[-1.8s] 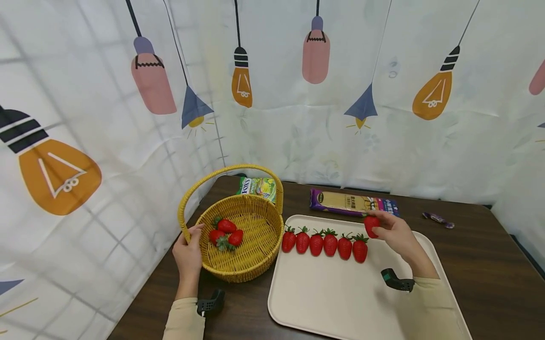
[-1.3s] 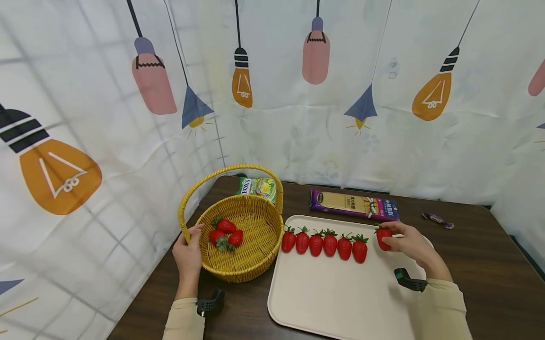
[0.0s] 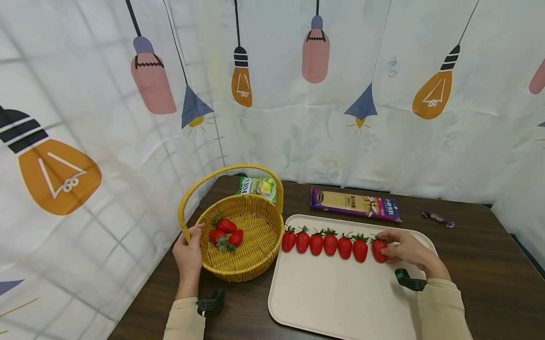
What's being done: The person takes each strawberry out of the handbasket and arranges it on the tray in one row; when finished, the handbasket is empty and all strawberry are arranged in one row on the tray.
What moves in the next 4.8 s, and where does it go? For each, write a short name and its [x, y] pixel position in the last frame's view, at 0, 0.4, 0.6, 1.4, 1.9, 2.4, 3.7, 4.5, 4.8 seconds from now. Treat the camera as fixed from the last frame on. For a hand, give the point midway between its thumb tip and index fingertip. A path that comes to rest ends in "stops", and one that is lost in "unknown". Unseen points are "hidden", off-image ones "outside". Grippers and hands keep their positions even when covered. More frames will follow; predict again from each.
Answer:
right hand: [373, 248] [371, 250] [370, 250] [371, 240] [372, 236] [348, 222] [236, 237] [229, 228] [226, 227]

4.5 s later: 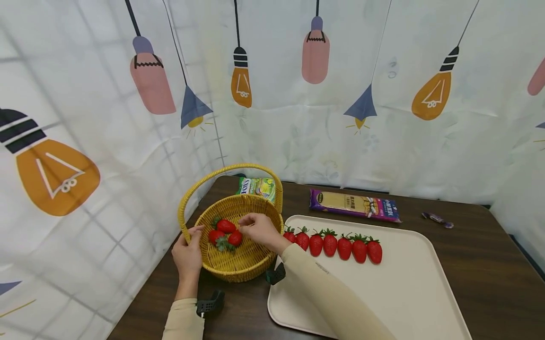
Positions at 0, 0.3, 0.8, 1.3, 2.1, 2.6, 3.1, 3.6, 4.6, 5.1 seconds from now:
red strawberry: [234, 239] [234, 239] [233, 243] [227, 258] [227, 265] [233, 251] [250, 247] [275, 251] [343, 235] [374, 234]
right hand: [229, 228] [226, 227] [221, 238] [220, 255] [215, 269] [218, 252] [235, 245] [263, 249] [335, 230] [367, 225]

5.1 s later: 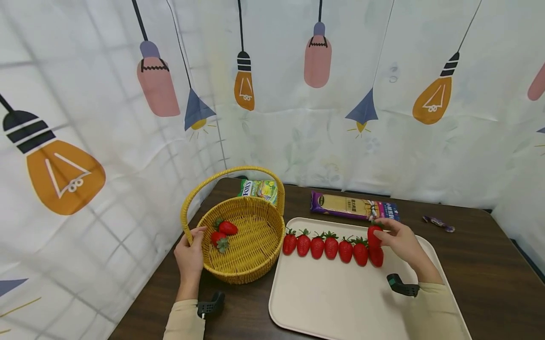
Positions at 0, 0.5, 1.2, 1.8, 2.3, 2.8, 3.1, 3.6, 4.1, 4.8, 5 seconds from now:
red strawberry: [375, 236] [397, 237] [403, 250] [397, 255] [393, 255] stops
right hand: [368, 227] [393, 229] [397, 243] [392, 247] [387, 250] [390, 246] [393, 236] [351, 227] [288, 239] [239, 241] [235, 240]

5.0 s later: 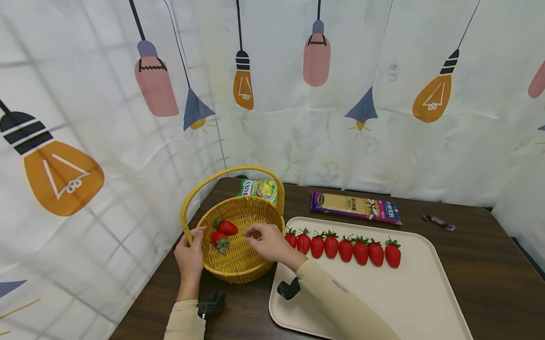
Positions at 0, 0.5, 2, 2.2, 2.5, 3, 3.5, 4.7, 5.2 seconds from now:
red strawberry: [219, 240] [219, 240] [216, 240] [213, 246] [210, 252] [209, 254] [208, 255] [241, 245] [261, 246]
right hand: [235, 240] [236, 227] [204, 245] [202, 250] [201, 257] [198, 259] [197, 265] [230, 244] [253, 233]

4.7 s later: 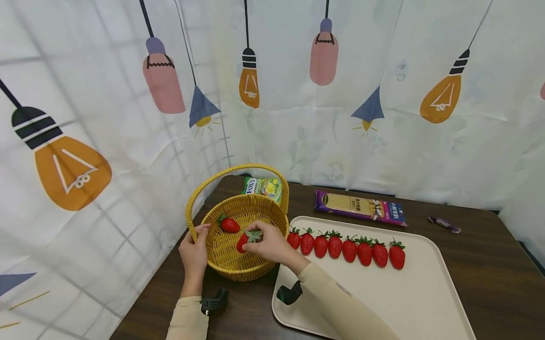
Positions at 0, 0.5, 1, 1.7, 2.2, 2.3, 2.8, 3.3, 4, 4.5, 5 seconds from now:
red strawberry: [245, 243] [266, 244] [287, 248] [324, 236] [348, 231] [352, 230] [378, 225] [405, 224] [419, 233] [421, 247] [415, 257]
right hand: [234, 242] [257, 232] [278, 241] [315, 227] [339, 224] [344, 223] [373, 216] [401, 216] [412, 225] [413, 241] [409, 252]

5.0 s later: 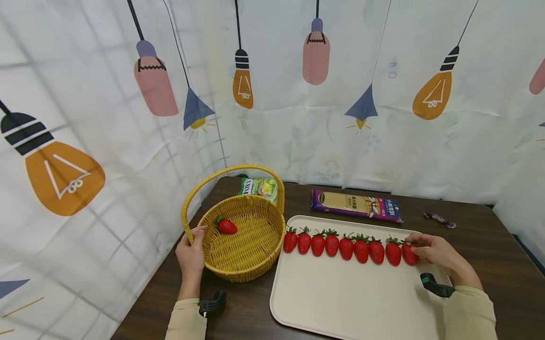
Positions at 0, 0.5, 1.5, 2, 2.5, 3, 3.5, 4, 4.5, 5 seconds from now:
right hand: [405, 248] [404, 248] [404, 230] [346, 226] [289, 232] [263, 233] [243, 233] [228, 233] [229, 220] [217, 223]

